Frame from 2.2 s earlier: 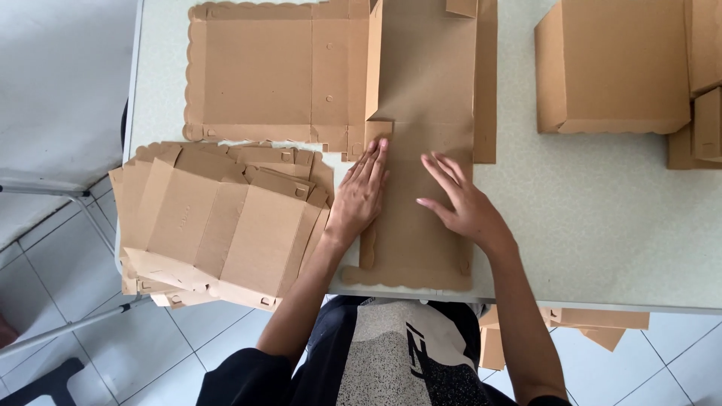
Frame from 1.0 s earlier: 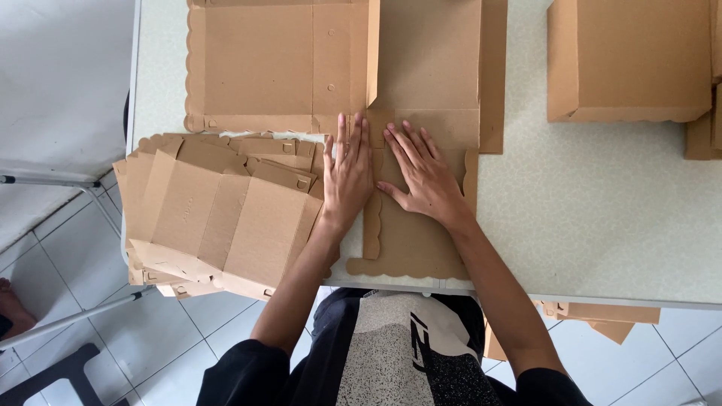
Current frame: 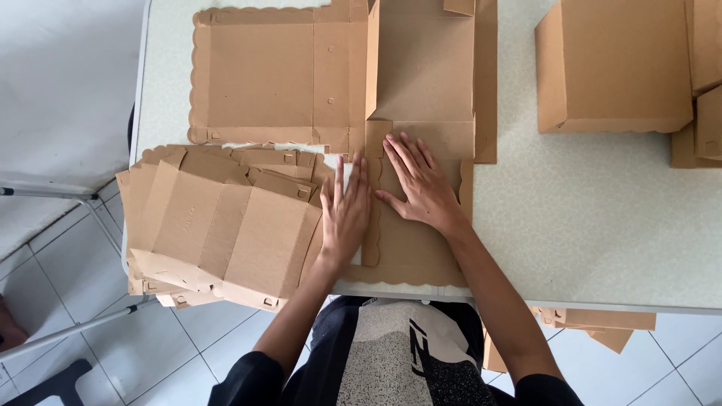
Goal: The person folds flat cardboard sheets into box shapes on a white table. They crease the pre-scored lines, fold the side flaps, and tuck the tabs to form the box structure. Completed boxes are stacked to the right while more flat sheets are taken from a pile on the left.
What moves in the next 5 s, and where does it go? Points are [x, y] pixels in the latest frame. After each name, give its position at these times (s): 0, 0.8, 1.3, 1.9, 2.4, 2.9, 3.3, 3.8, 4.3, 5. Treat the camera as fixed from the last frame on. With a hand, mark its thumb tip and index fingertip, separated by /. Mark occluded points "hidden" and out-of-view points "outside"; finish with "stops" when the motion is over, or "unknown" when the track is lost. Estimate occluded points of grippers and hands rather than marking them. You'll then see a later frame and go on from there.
brown scalloped cardboard box blank: [422, 131] [424, 126] [423, 111] [424, 112] [425, 113] [423, 112] [424, 111] [433, 111] stops
left hand: [367, 191]/[365, 161] [378, 254]/[372, 209] [353, 247]/[349, 244] [377, 241]/[369, 229] [370, 204]/[376, 173] [365, 226]/[373, 192] [370, 213]/[373, 177] [371, 214]/[377, 175] [368, 210]/[378, 175] [365, 233]/[377, 201]
right hand: [374, 195]/[384, 143] [376, 188]/[385, 134] [377, 164]/[384, 112] [376, 191]/[371, 151] [369, 235]/[374, 191] [385, 235]/[372, 196] [371, 235]/[373, 193] [375, 225]/[376, 188] stops

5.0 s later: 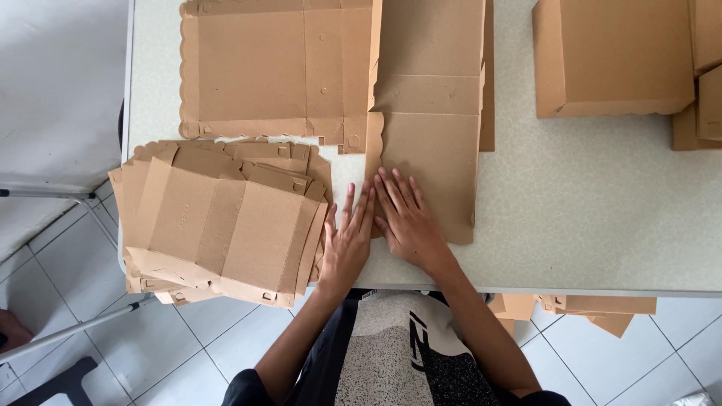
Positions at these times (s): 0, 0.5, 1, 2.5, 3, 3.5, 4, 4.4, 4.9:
left hand: [363, 224]/[375, 192] [372, 214]/[374, 188] [375, 207]/[373, 182] [354, 208]/[362, 201] [367, 218]/[364, 203] [385, 193]/[370, 183] [405, 191]/[394, 156] [399, 188]/[393, 155] [405, 207]/[387, 166]
right hand: [374, 218]/[373, 180] [453, 234]/[485, 225] [463, 219]/[478, 214] [456, 231]/[477, 185] [455, 216]/[458, 209] [446, 184]/[451, 161] [426, 181]/[431, 147] [435, 178]/[451, 145] [425, 199]/[433, 162]

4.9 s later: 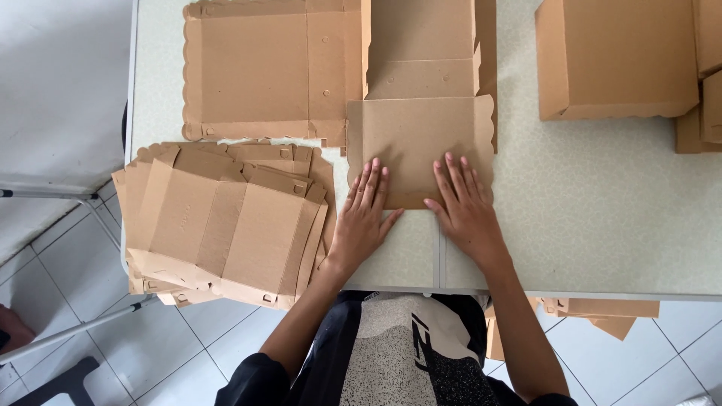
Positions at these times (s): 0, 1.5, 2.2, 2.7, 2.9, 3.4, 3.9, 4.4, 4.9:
brown scalloped cardboard box blank: [421, 92] [417, 127] [419, 133] [426, 148] [419, 156] [418, 143] [419, 153] [423, 163] [428, 167]
left hand: [406, 210]/[388, 169] [378, 150]/[352, 115] [357, 210]/[367, 208] [362, 204]/[345, 199] [375, 188]/[347, 147] [412, 164]/[402, 129] [394, 174]/[374, 141] [423, 224]/[392, 187] [446, 235]/[422, 187]
right hand: [426, 202]/[434, 165] [450, 140]/[472, 107] [486, 208]/[467, 193] [490, 191]/[532, 158] [469, 185]/[484, 149] [415, 169]/[427, 127] [399, 208]/[405, 176] [440, 157]/[450, 122] [418, 174]/[411, 142]

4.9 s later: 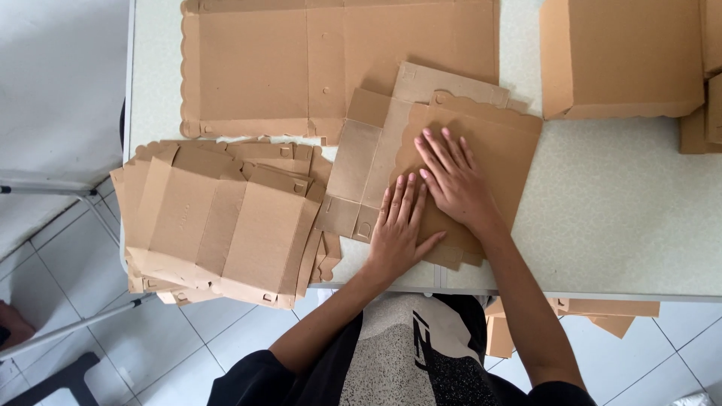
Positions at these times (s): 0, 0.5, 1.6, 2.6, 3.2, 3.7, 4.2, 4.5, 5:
brown scalloped cardboard box blank: [431, 166] [433, 165] [430, 160] [417, 166] [423, 161] [404, 165] [401, 155] stops
left hand: [449, 235]/[425, 186] [450, 232]/[426, 184] [426, 209]/[405, 166] [380, 176]/[357, 152] [336, 157]/[337, 139] [305, 131]/[301, 129] [404, 187]/[399, 151] stops
right hand: [421, 173]/[414, 140] [381, 142]/[374, 126] [454, 253]/[495, 202] [499, 227]/[519, 178] [487, 203]/[513, 179] [454, 238]/[450, 192] [425, 184]/[443, 146] [418, 102]/[441, 59] [417, 134]/[439, 94]

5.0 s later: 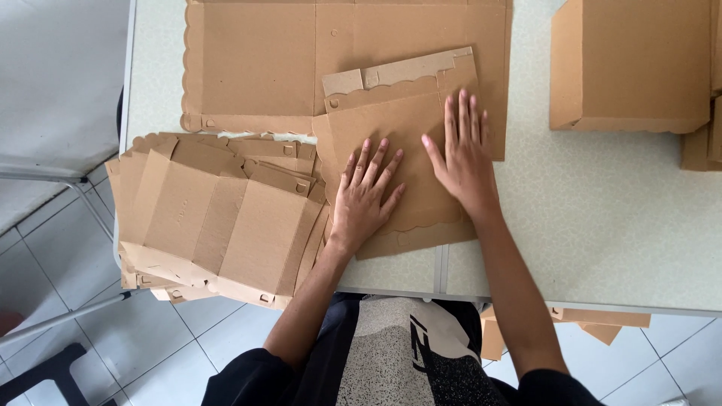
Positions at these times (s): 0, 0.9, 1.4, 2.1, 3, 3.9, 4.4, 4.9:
brown scalloped cardboard box blank: [404, 156] [409, 164] [409, 162] [417, 165] [433, 175] [463, 161] [459, 161] [469, 155]
left hand: [405, 186]/[403, 151] [413, 198]/[412, 158] [410, 193]/[411, 156] [375, 171]/[341, 153] [363, 180]/[363, 169] [310, 172]/[298, 157] [303, 122]/[302, 95] [374, 167]/[350, 130]
right hand: [423, 136]/[447, 96] [429, 120]/[463, 81] [436, 145]/[465, 108] [434, 244]/[469, 194] [499, 225]/[508, 200] [433, 229]/[434, 204] [384, 246]/[385, 213] [387, 220]/[382, 201]

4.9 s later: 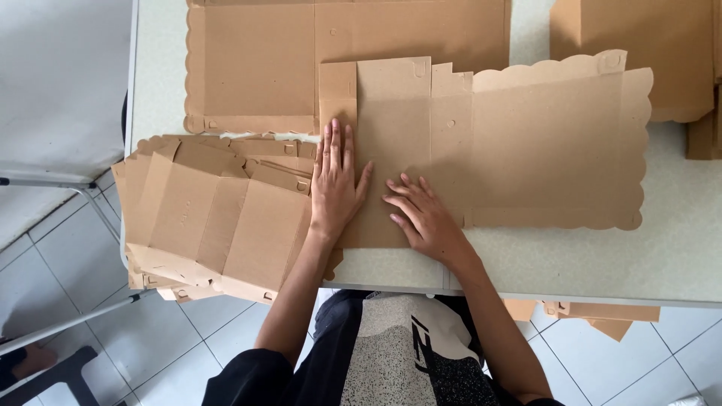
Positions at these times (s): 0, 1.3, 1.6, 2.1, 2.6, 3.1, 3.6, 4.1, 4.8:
brown scalloped cardboard box blank: [468, 150] [471, 151] [472, 151] [469, 153] [410, 166] [444, 187] [445, 182] stops
left hand: [373, 164]/[350, 128] [404, 192]/[377, 145] [385, 132]/[352, 93] [343, 185]/[324, 154] [278, 207]/[287, 209] [426, 198]/[421, 157] [424, 195]/[413, 154] [409, 186]/[406, 150] [404, 186]/[361, 149]
right hand: [388, 217]/[383, 198] [407, 222]/[418, 172] [409, 226]/[421, 173] [408, 227]/[430, 170] [420, 217]/[398, 182] [562, 190]/[536, 155] [426, 168]/[432, 129] [411, 169]/[413, 131] [479, 181]/[505, 149]

